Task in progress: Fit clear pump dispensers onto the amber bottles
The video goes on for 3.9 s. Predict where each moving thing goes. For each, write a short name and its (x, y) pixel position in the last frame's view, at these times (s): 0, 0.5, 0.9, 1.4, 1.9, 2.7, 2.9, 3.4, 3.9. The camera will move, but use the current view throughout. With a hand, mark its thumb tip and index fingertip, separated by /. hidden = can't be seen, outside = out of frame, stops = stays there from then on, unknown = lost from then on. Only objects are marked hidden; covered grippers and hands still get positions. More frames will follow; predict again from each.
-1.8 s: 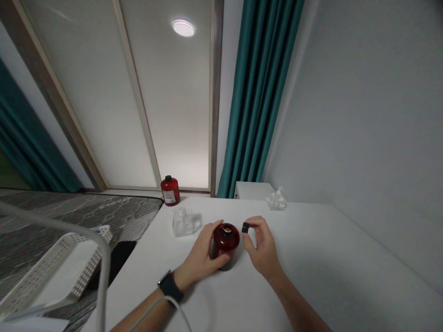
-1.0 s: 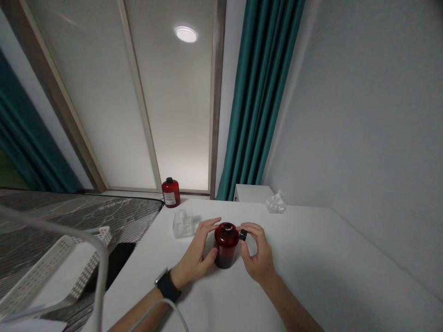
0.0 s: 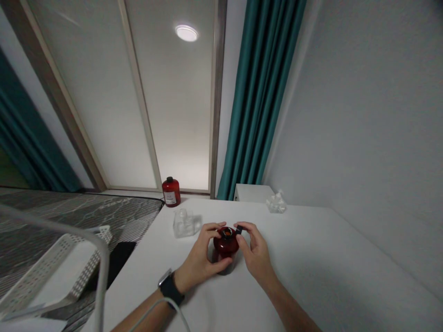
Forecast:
black bottle cap: (239, 230) (238, 227) (230, 232) stops
left hand: (228, 258)/(223, 237) (224, 257)/(226, 241) (225, 257)/(225, 240) (223, 256)/(228, 232) (224, 256)/(230, 232) (229, 236)/(228, 231) (230, 234)/(232, 231) (228, 233)/(234, 225) (229, 236)/(229, 230)

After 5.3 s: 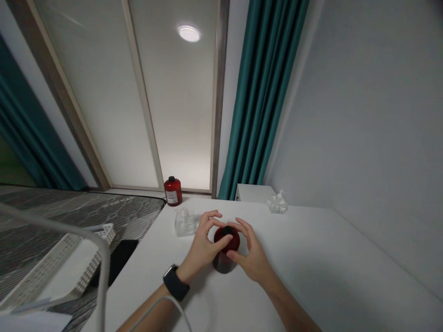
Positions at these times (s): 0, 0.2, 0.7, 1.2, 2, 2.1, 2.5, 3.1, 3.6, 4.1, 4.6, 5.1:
amber bottle: (225, 250) (225, 249) (225, 250) (225, 251) (224, 251) (223, 252) (229, 248) (234, 242) (235, 240) (234, 238) stops
black bottle cap: (228, 231) (227, 231) (227, 232) (227, 232) (224, 233) (225, 233) (232, 230) (236, 225) (237, 224) (236, 221) stops
left hand: (227, 234)/(226, 229) (229, 234)/(225, 231) (227, 235)/(223, 233) (227, 236)/(224, 232) (230, 236)/(221, 234) (230, 237)/(223, 234) (218, 226)/(221, 227) (226, 244)/(226, 229) (223, 241)/(228, 223) (224, 242)/(225, 222) (223, 233)/(226, 227) (219, 238)/(225, 227)
right hand: (226, 251)/(235, 220) (223, 256)/(235, 220) (221, 258)/(231, 224) (221, 257)/(232, 223) (218, 259)/(231, 223) (218, 259)/(230, 224) (225, 250)/(236, 224) (237, 240)/(237, 222) (241, 240)/(239, 221) (241, 238)/(239, 219) stops

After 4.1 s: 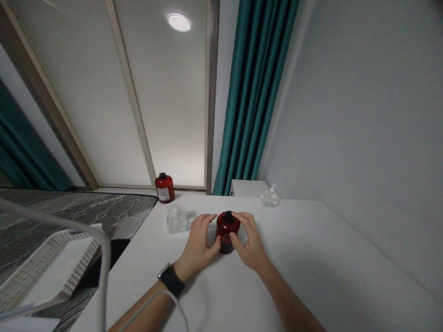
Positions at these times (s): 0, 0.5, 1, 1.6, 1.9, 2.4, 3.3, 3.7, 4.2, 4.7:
amber bottle: (228, 232) (227, 231) (227, 231) (223, 226) (216, 220) (210, 209) stops
black bottle cap: (228, 216) (229, 214) (230, 214) (226, 210) (219, 204) (211, 194) stops
clear square dispenser bottle: (178, 220) (178, 220) (178, 220) (178, 220) (178, 220) (178, 220) (178, 220) (180, 219) (194, 232) (212, 244)
left hand: (217, 237)/(218, 217) (216, 228)/(219, 222) (212, 234)/(218, 222) (208, 233)/(217, 219) (203, 228)/(210, 216) (200, 227)/(208, 223) (175, 217)/(176, 204) (179, 228)/(178, 212) (191, 241)/(192, 222) (215, 257)/(216, 230)
right hand: (234, 233)/(232, 214) (234, 231)/(231, 215) (235, 231)/(234, 215) (227, 229)/(230, 206) (220, 222)/(221, 200) (211, 210)/(214, 191) (200, 228)/(193, 212) (205, 228)/(197, 215) (214, 233)/(206, 223) (220, 235)/(210, 229)

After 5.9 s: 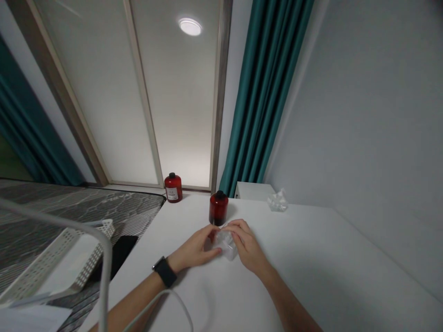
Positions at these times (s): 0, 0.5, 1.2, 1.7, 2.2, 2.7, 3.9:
clear square dispenser bottle: (224, 243) (227, 242) (228, 242) (238, 230) (243, 213) stops
left hand: (221, 250)/(222, 234) (222, 253)/(224, 227) (222, 252)/(225, 228) (219, 245)/(224, 225) (215, 240)/(220, 233) (191, 210)/(190, 203) (182, 191)/(169, 182)
right hand: (233, 232)/(222, 231) (233, 245)/(228, 223) (235, 252)/(229, 225) (242, 236)/(240, 213) (245, 216)/(247, 199) (234, 233)/(229, 223) (226, 248)/(216, 244)

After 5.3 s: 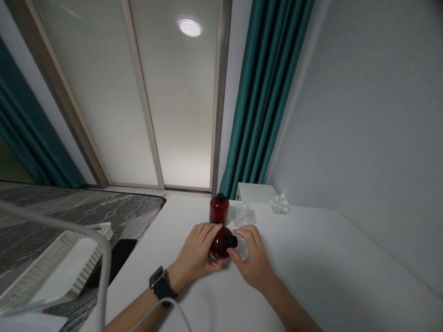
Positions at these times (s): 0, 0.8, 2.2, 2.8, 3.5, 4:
amber bottle with white label: (219, 243) (219, 242) (213, 230) (211, 231) (213, 227) (213, 227)
black bottle cap: (232, 242) (232, 241) (245, 230) stops
clear square dispenser bottle: (280, 206) (280, 206) hidden (228, 262) (235, 275) (233, 274)
white pump head with tube: (284, 195) (284, 195) hidden (231, 249) (236, 261) (236, 260)
left hand: (216, 254)/(224, 226) (215, 254)/(224, 226) (216, 233)/(207, 212) (205, 247)/(208, 227) (238, 272)/(234, 268) (232, 289)/(227, 264)

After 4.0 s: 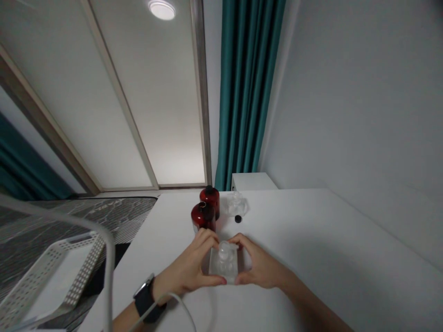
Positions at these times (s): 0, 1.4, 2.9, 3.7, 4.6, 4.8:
clear square dispenser bottle: (224, 264) (231, 262) stops
white pump head with tube: (224, 250) (234, 246) (256, 236) (264, 222) (258, 223) (258, 222)
left hand: (226, 278)/(220, 255) (230, 284)/(225, 247) stops
right hand: (230, 286)/(227, 247) (235, 266)/(231, 227) (252, 234)/(258, 222) (265, 216)/(268, 209) (256, 225)/(254, 213) (256, 225)/(253, 213)

